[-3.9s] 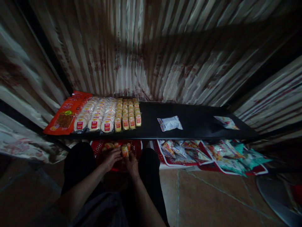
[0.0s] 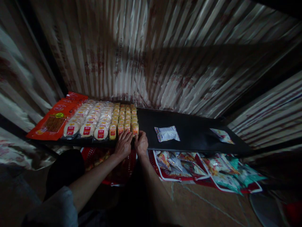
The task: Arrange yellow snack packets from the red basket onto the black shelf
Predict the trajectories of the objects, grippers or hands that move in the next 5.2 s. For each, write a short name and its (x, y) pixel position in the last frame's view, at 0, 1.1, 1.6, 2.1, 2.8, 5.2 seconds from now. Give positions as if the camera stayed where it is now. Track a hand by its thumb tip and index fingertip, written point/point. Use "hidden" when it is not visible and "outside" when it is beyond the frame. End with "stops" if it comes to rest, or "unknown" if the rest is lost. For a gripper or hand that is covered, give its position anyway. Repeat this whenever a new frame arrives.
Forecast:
left hand: (129, 143)/(134, 135) (129, 142)/(135, 135) (127, 136)/(129, 127) (126, 136)/(129, 128) (125, 140)/(130, 132) (111, 159)/(114, 160)
right hand: (137, 134)/(139, 133) (138, 133)/(141, 128) (135, 127)/(140, 123) (134, 128)/(138, 123) (138, 136)/(142, 131) unknown

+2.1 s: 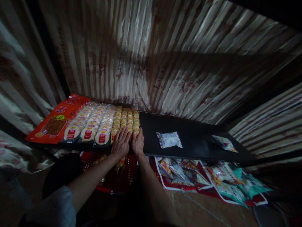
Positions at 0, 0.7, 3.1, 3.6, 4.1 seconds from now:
yellow snack packet with red label: (136, 131) (137, 138) stops
left hand: (128, 142)/(131, 133) (126, 145)/(131, 137) (111, 164)/(114, 166) (121, 161)/(124, 164) (122, 159)/(123, 159)
right hand: (136, 133)/(140, 128) (141, 142)/(144, 137) unknown

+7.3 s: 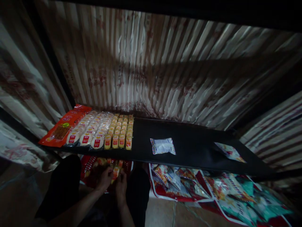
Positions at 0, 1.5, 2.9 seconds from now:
yellow snack packet with red label: (115, 173) (131, 162) (136, 163)
left hand: (113, 173)/(114, 171) (127, 162)/(128, 162) (136, 165)/(135, 163)

